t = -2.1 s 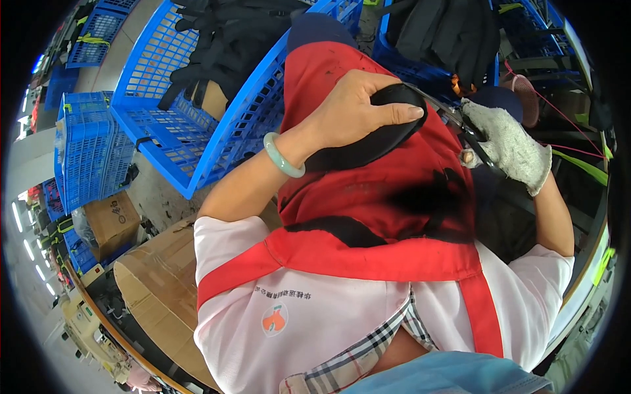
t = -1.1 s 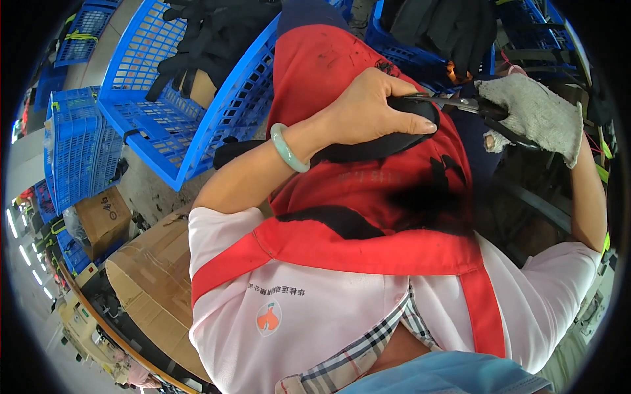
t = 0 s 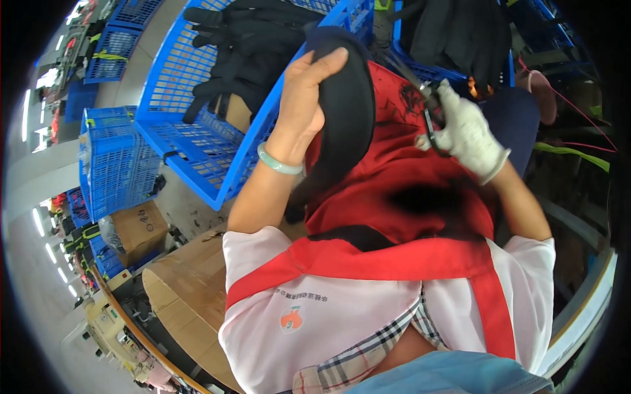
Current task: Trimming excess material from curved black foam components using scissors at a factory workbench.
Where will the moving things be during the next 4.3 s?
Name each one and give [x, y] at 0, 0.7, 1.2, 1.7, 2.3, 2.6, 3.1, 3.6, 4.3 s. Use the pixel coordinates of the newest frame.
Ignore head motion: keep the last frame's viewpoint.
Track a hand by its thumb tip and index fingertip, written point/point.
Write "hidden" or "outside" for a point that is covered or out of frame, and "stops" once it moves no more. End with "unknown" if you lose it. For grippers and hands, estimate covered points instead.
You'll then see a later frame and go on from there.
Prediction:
metal scissors with black handles: [424, 93] [389, 88] [392, 89] [402, 85] [418, 89] [428, 94] [431, 88] [502, 28] [418, 105]
curved black foam strap: [345, 138] [346, 138] [348, 139] [350, 143] [352, 152] [353, 158] [352, 158] [384, 94] [300, 45]
left hand: [341, 56]/[348, 51] [335, 50]/[341, 48] [337, 51]/[344, 50] [355, 61]/[356, 54] [370, 75]/[371, 67] [375, 83]/[377, 73] [381, 91]/[383, 82] [419, 193]/[424, 184] [348, 80]/[336, 52]
right hand: [420, 137]/[434, 86] [378, 123]/[397, 101] [382, 122]/[394, 106] [410, 108]/[415, 90] [415, 118]/[427, 93] [428, 120]/[441, 104] [430, 108]/[443, 107] [453, 57]/[446, 54] [415, 144]/[420, 108]

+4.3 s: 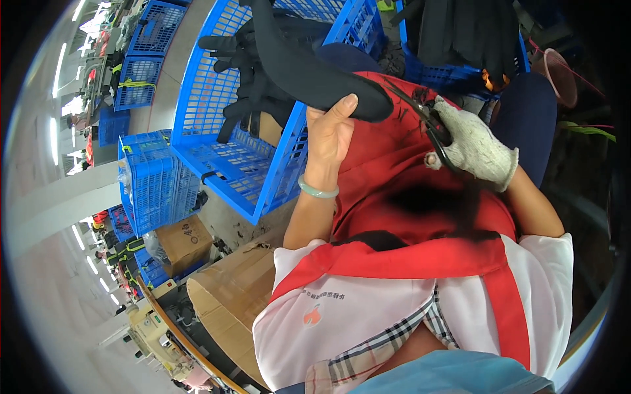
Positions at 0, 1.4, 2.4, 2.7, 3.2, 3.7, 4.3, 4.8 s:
metal scissors with black handles: [425, 114] [415, 127] [409, 122] [406, 123] [403, 121] stops
curved black foam strap: [301, 75] [315, 88] [322, 87] [326, 88] [319, 87] [320, 86] [320, 88] [331, 91]
left hand: [351, 101]/[336, 75] [371, 123]/[356, 98] [368, 117]/[360, 100] [359, 113]/[354, 99] [365, 114]/[356, 97] [368, 116]/[359, 99] [367, 116]/[359, 100] [362, 111]/[356, 95]
right hand: [425, 155]/[429, 116] [418, 156]/[429, 144] [411, 159]/[423, 128] [415, 152]/[420, 131] [405, 156]/[413, 125] [407, 153]/[415, 121] [408, 151]/[413, 129] [409, 136]/[416, 117]

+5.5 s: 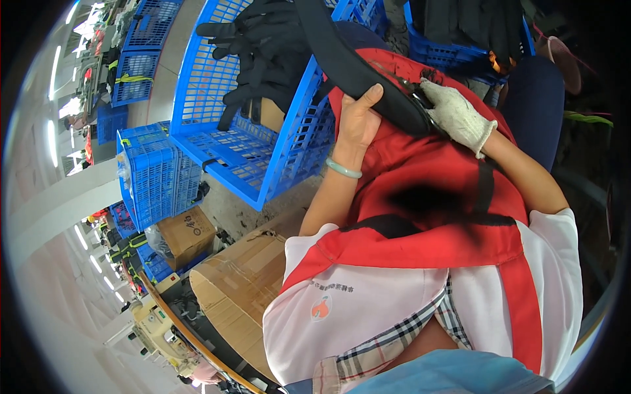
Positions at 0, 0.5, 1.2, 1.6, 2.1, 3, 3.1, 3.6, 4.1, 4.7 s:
metal scissors with black handles: [410, 91] [432, 109] [427, 92] [420, 92] [421, 90] [420, 88] [422, 89] [413, 91] [416, 89] [430, 85]
curved black foam strap: [340, 63] [328, 64] [345, 79] [348, 77] [351, 78] [359, 81] [360, 80] [356, 81] [361, 79] [348, 75]
left hand: [380, 88]/[372, 71] [324, 77]/[299, 66] [368, 87]/[357, 70] [375, 86]/[359, 67] [382, 88]/[368, 70] [388, 91]/[375, 72] [388, 90]/[376, 71] [376, 85]/[366, 72] [384, 86]/[372, 71] [379, 91]/[369, 75]
right hand: [417, 105]/[418, 88] [439, 109]/[439, 96] [438, 122]/[435, 86] [439, 117]/[427, 83] [432, 112]/[426, 82] [434, 109]/[430, 84] [432, 109]/[429, 84] [427, 113]/[423, 90] [427, 107]/[423, 86] [430, 117]/[423, 97]

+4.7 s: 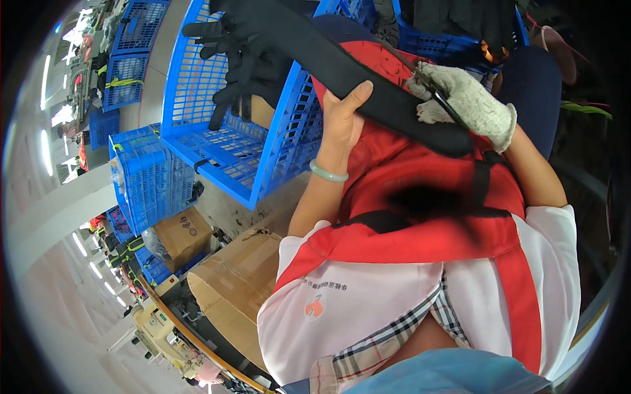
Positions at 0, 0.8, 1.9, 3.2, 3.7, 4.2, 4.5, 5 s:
metal scissors with black handles: [421, 77] [414, 89] [456, 43] [535, 24] [512, 21] outside outside outside
curved black foam strap: [335, 69] [316, 68] [319, 67] outside stops
left hand: [368, 84]/[357, 68] [369, 89]/[355, 71] [352, 68]/[337, 55] outside [394, 16]/[395, 8] [286, 71]/[288, 72] [311, 64]/[320, 72] [244, 47]/[242, 40]
right hand: [422, 109]/[414, 89] [435, 112]/[424, 78] [449, 56]/[436, 59] [522, 23]/[517, 19] [498, 24]/[495, 23] outside outside outside

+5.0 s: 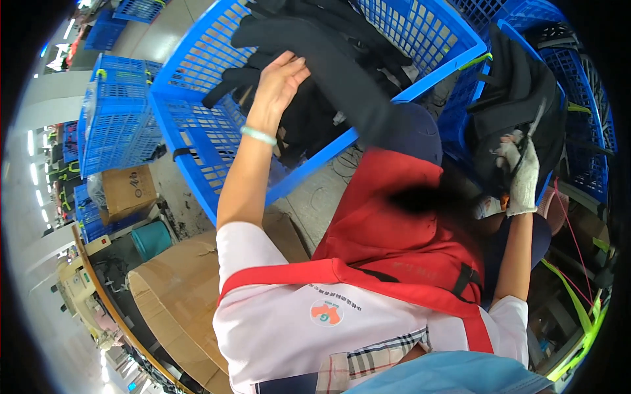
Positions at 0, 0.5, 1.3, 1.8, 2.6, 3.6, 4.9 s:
metal scissors with black handles: [525, 142] [445, 193] [445, 204] [441, 204] [440, 207] [447, 200] [474, 206]
curved black foam strap: [330, 65] [399, 125] [407, 144] [423, 156] [412, 167] [422, 182] [452, 194]
left hand: [302, 60]/[304, 50] [388, 153]/[397, 128] [422, 178]/[422, 160] [437, 197]/[438, 175] [431, 200]/[433, 180] [438, 204]/[443, 187] [463, 217]/[470, 190]
right hand: [508, 143]/[512, 133] [429, 222]/[434, 202] [438, 228]/[450, 212] [442, 222]/[439, 211] [428, 235]/[443, 210] [426, 233]/[455, 192] [446, 245]/[482, 194]

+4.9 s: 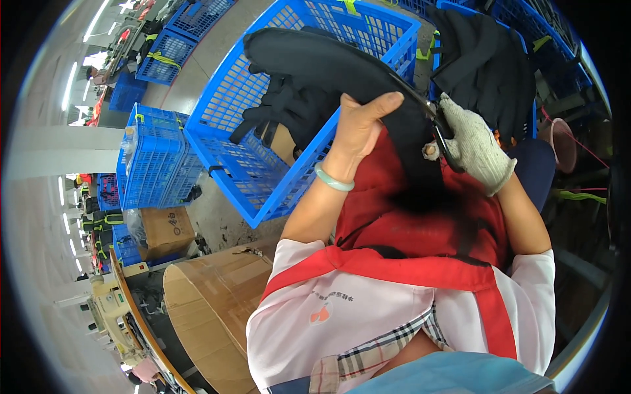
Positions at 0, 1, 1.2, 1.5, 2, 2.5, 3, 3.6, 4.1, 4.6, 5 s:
metal scissors with black handles: [431, 112] [438, 98] [438, 95] [438, 89] [442, 82] [446, 67] [423, 73] [424, 98] [431, 116] [431, 120] [439, 131]
curved black foam strap: [379, 85] [385, 76] [385, 75] [393, 77] [403, 77] [415, 75] [383, 73] [375, 122] [384, 148] [388, 158] [386, 175]
left hand: [398, 98]/[390, 78] [399, 88]/[393, 70] [379, 68]/[372, 51] [391, 71]/[383, 50] [394, 68]/[388, 46] [394, 48]/[392, 26] [388, 25]/outside [375, 66]/[376, 53] [390, 86]/[389, 76] [397, 98]/[394, 89] [406, 117]/[405, 109]
right hand: [423, 149]/[437, 105] [429, 134]/[446, 100] [427, 132]/[448, 100] [429, 127]/[449, 88] [430, 117]/[451, 84] [438, 109]/[458, 67] [405, 108]/[408, 77] [416, 118]/[416, 110] [423, 150]/[442, 121] [425, 149]/[437, 140] [435, 159]/[439, 135]

